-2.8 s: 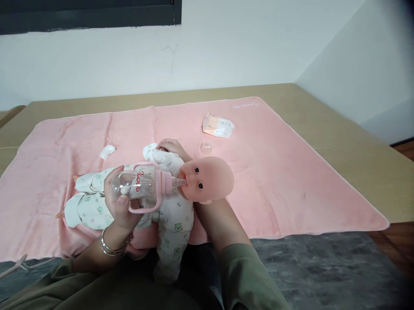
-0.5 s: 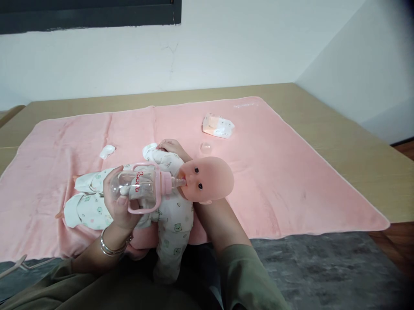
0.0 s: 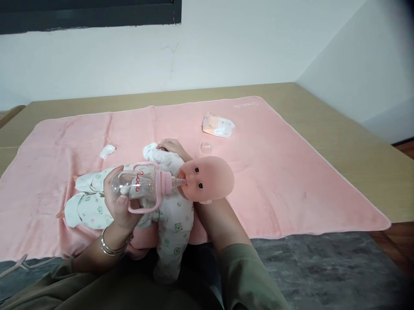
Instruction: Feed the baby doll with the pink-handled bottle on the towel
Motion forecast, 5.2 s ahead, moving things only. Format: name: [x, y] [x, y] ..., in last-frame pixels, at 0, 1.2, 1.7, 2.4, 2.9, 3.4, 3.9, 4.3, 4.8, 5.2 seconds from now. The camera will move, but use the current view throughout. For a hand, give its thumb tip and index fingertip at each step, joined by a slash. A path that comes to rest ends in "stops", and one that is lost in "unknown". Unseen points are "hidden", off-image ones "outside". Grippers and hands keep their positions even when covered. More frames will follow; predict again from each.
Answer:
right hand: [156, 147]/[161, 151] [153, 147]/[163, 153] [155, 145]/[162, 148] [158, 142]/[163, 147] [156, 150]/[158, 147] [160, 166]/[167, 160] [156, 166]/[164, 163] [160, 168]/[169, 168] [158, 161]/[165, 160] [159, 144]/[162, 147]

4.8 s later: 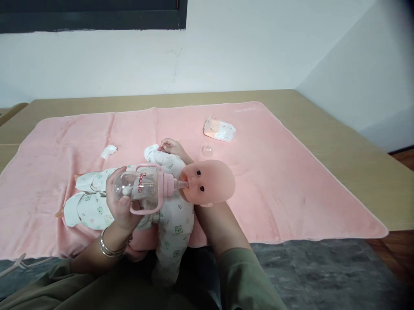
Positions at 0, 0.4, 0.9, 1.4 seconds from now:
right hand: [159, 162]/[166, 162] [161, 145]/[164, 149] stops

